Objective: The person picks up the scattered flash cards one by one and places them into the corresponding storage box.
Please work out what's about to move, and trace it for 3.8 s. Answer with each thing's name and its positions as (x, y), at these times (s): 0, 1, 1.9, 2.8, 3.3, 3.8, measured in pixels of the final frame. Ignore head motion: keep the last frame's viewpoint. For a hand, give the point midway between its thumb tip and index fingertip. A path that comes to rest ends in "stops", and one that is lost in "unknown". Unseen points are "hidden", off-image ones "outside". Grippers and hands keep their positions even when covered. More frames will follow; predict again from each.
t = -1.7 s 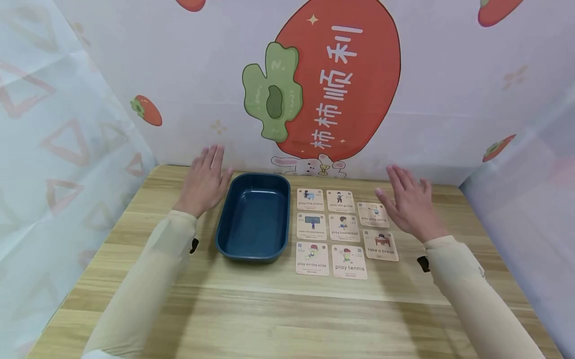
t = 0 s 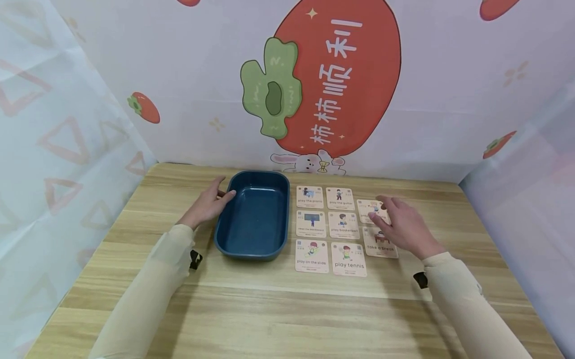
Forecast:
right hand: (375, 207) (378, 215) (382, 228) (383, 242) stops

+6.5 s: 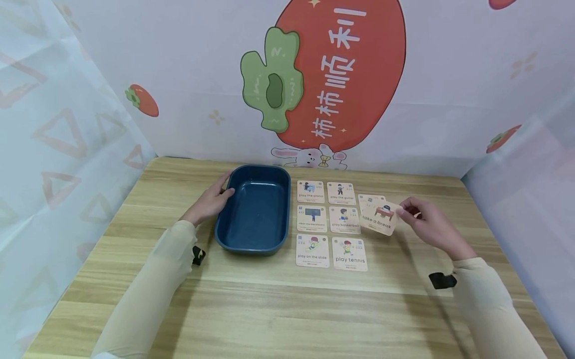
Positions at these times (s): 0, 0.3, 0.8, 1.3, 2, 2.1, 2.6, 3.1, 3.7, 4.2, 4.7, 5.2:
"take a break" flash card: (380, 216) (372, 210) (357, 201) (338, 201) (308, 203) (305, 203) (289, 204) (276, 211) (270, 216) (267, 225) (264, 232) (264, 232)
right hand: (399, 212) (392, 208) (377, 202) (357, 202) (327, 201) (324, 201) (307, 200) (292, 206) (285, 209) (281, 220) (278, 228) (277, 226)

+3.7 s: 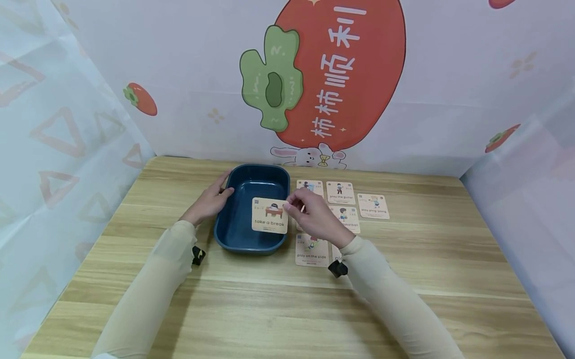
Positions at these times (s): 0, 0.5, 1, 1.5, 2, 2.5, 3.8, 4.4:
"take a break" flash card: (270, 215) (266, 224) (264, 231) stops
right hand: (285, 208) (280, 219) (277, 227) (276, 225) (279, 223) (294, 221) (335, 214) (353, 213)

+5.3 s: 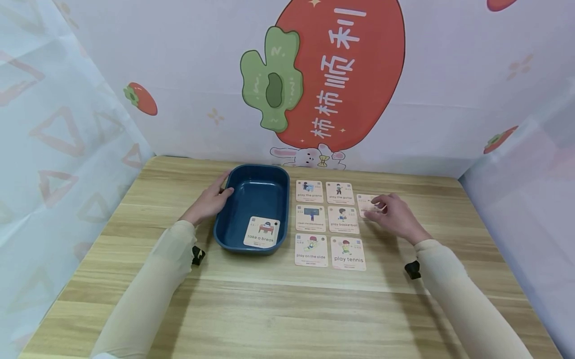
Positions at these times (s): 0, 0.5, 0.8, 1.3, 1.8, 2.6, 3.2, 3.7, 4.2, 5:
"play ping-pong" flash card: (370, 206) (370, 206) (370, 206) (372, 206) (372, 206) (377, 207) (379, 204) (381, 203) (381, 202) (377, 197)
right hand: (370, 210) (375, 211) (375, 209) (376, 206) (376, 207) (386, 205) (393, 205) (395, 204) (395, 204) (392, 198)

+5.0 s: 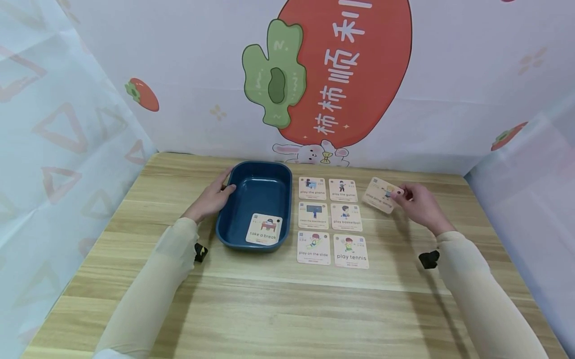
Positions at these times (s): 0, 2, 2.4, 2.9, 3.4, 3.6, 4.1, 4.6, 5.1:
"play ping-pong" flash card: (382, 195) (336, 186) (324, 183) (312, 183) (299, 184) (294, 185) (282, 186) (274, 187) (273, 196)
right hand: (396, 196) (349, 188) (337, 186) (324, 185) (310, 186) (305, 185) (293, 185) (285, 187) (282, 196)

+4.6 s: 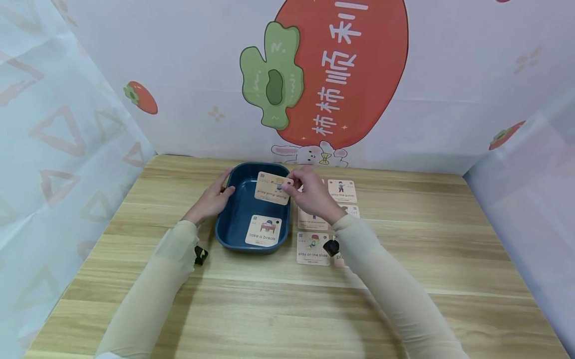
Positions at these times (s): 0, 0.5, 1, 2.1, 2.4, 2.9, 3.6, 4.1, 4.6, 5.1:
"play ping-pong" flash card: (273, 188) (272, 198) (272, 203) (269, 206) stops
right hand: (284, 188) (281, 197) (278, 201) (276, 201) (276, 197) (280, 197) (297, 198) (312, 202) (328, 206) (339, 212)

